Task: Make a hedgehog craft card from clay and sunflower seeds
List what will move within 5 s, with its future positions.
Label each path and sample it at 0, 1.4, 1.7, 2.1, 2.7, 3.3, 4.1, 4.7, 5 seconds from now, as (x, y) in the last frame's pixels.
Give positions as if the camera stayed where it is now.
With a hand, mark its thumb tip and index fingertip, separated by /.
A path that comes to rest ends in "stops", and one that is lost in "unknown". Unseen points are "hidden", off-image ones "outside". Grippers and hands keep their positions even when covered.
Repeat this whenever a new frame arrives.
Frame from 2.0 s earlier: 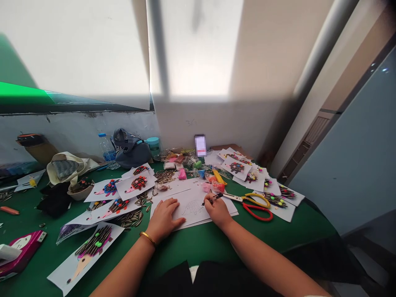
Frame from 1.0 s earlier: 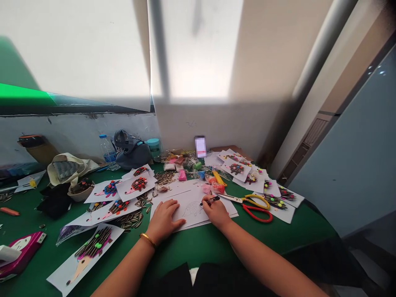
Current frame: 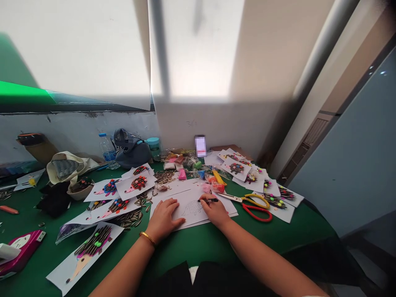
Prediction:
black pen: (209, 200) (212, 198) (214, 199) (214, 208) (208, 202) (218, 204) stops
small bag of pink clay: (207, 188) (207, 188) (207, 188) (207, 188) (207, 188) (207, 189) (189, 207) (185, 209) (187, 210)
left hand: (184, 220)/(181, 205) (184, 220)/(181, 205) (183, 221)/(180, 206) (178, 218)/(178, 200) (180, 220)/(183, 211) (175, 209)/(176, 210) (187, 200)/(187, 203) (182, 205)/(182, 209) (182, 210)/(186, 211)
right hand: (203, 200)/(199, 201) (207, 201)/(205, 205) (208, 200)/(205, 204) (209, 203)/(204, 198) (212, 203)/(208, 201) (215, 189)/(212, 188) (190, 211)/(187, 199) (187, 214)/(186, 208) (192, 212)/(186, 206)

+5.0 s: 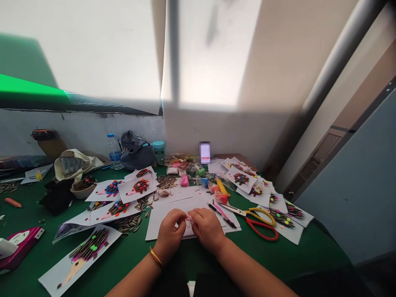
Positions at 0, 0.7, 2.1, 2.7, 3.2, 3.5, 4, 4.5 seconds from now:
small bag of pink clay: (188, 219) (190, 216) (194, 220) (196, 217) (204, 210) (206, 204) (209, 195) (208, 195)
left hand: (184, 219)/(187, 221) (189, 219)/(189, 211) (190, 220)/(192, 216) (190, 219)/(193, 213) (181, 211)/(183, 212) (180, 213)/(184, 205) (178, 207)/(181, 206) (179, 206)/(181, 216)
right hand: (193, 222)/(187, 215) (193, 227)/(188, 208) (195, 220)/(193, 215) (197, 216)/(195, 213) (203, 209)/(201, 203) (208, 198)/(203, 192) (210, 198)/(210, 190) (195, 212)/(191, 205)

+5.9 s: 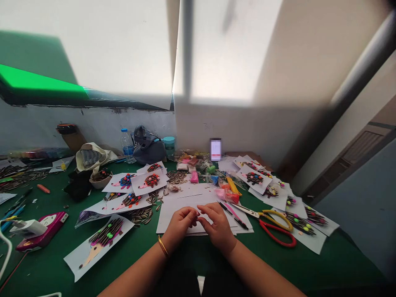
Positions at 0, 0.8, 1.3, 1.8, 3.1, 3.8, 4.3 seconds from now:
right hand: (200, 218)/(197, 207) (202, 215)/(197, 212) (200, 216)/(198, 212) (199, 218)/(197, 211) (204, 212)/(202, 215) stops

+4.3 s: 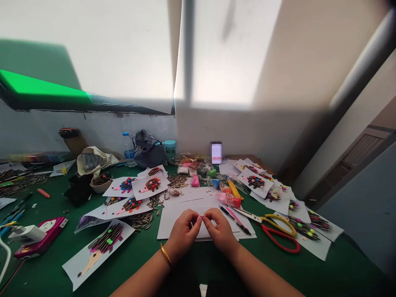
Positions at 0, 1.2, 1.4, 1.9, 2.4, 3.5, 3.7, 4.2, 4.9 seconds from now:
left hand: (201, 219)/(201, 223) (201, 218)/(202, 221) (201, 216)/(200, 221) (201, 217)/(201, 220) (201, 216)/(200, 217) (203, 218)/(202, 222) (203, 220)/(202, 223) (199, 212)/(195, 215) (198, 219)/(196, 219)

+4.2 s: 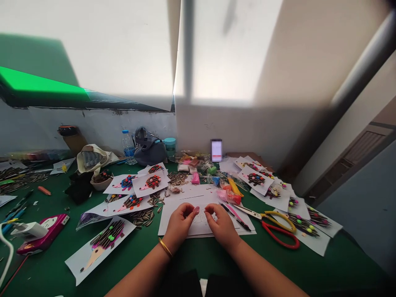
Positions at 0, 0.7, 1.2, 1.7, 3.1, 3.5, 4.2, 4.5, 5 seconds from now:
piece of pink clay: (197, 210) (196, 217) (198, 220) (197, 219) (196, 219) (197, 226) stops
pink sculpting tool: (236, 214) (236, 214) (236, 214) (236, 214) (236, 214) (234, 212) (211, 220) stops
left hand: (199, 210)/(196, 212) (198, 216)/(197, 216) (197, 218)/(199, 217) (195, 214)/(196, 216) (193, 231)/(195, 214) (192, 227)/(192, 223) (189, 233)/(197, 227) stops
right hand: (208, 213)/(206, 211) (208, 215)/(205, 215) (208, 215)/(205, 216) (207, 217)/(203, 218) (240, 220)/(235, 217) (239, 214)/(239, 216) (216, 224)/(215, 226) stops

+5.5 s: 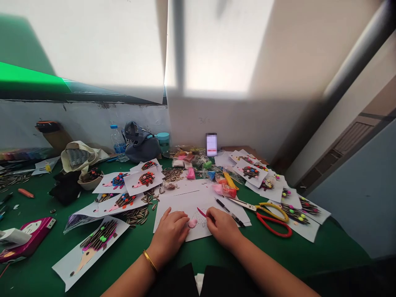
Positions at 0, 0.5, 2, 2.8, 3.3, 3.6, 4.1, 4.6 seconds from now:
pink sculpting tool: (205, 215) (204, 215) (204, 215) (208, 209) (226, 211) stops
left hand: (187, 228)/(191, 223) (193, 221)/(195, 225) (199, 236)/(201, 225) (199, 239)/(200, 225) (197, 238)/(200, 223) (198, 238)/(200, 223) (198, 238)/(199, 224) (196, 236)/(199, 223)
right hand: (210, 219)/(208, 220) (210, 218)/(208, 220) (210, 218)/(206, 218) (212, 209)/(210, 211) (207, 221)/(198, 217) (203, 223)/(194, 218) stops

